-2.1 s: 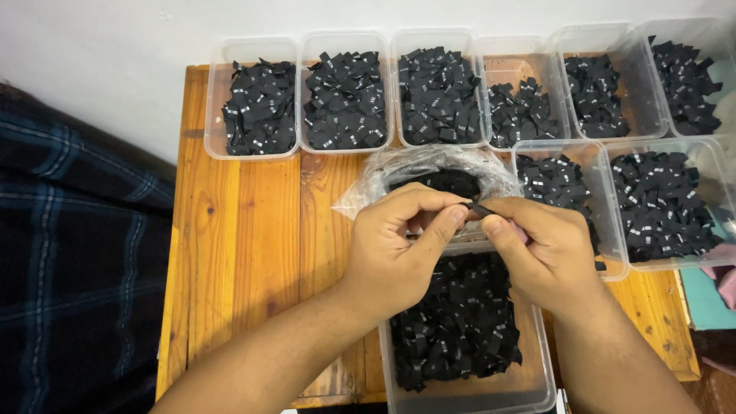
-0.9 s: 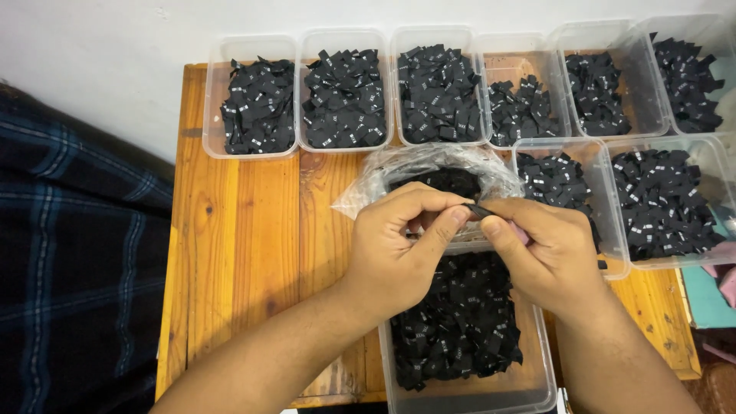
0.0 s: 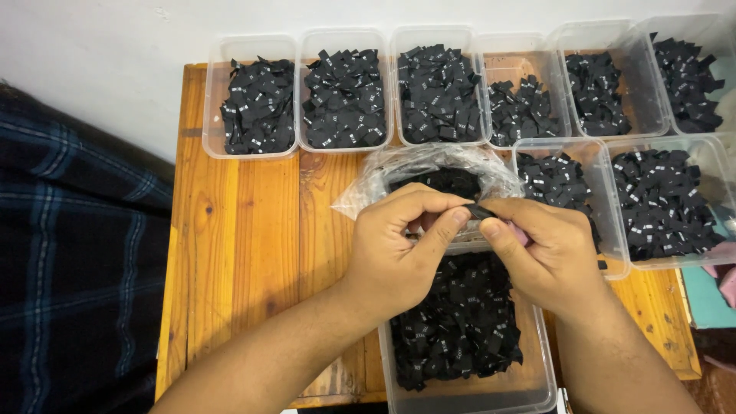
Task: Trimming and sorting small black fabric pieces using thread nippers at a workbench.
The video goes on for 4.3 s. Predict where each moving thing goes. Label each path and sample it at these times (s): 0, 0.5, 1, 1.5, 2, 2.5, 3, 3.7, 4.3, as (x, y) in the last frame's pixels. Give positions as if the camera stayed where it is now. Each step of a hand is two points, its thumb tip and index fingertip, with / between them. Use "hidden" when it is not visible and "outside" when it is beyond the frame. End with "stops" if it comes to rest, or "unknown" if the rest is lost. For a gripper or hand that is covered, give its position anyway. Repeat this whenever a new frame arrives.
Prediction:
pink-handled thread nippers: (509, 227) (511, 224) (509, 227) (509, 227) (511, 226) (509, 214) (510, 219) (539, 221) (542, 220)
black fabric label strip: (465, 208) (463, 206) (465, 210) (466, 211) (469, 210) (448, 188) (455, 182) (476, 179) (499, 189)
left hand: (464, 213)/(469, 211) (461, 209)/(468, 210) (464, 214)/(471, 212) (466, 216)/(470, 212) (465, 215)/(471, 210) (442, 199)/(450, 171) (443, 199)/(448, 171) (456, 216)/(486, 185) (477, 235)/(509, 198)
right hand: (488, 223)/(481, 213) (490, 221)/(481, 210) (487, 224)/(479, 212) (489, 223)/(479, 213) (492, 221)/(481, 215) (494, 221)/(498, 187) (492, 228)/(478, 185) (496, 217)/(493, 204) (501, 213)/(498, 209)

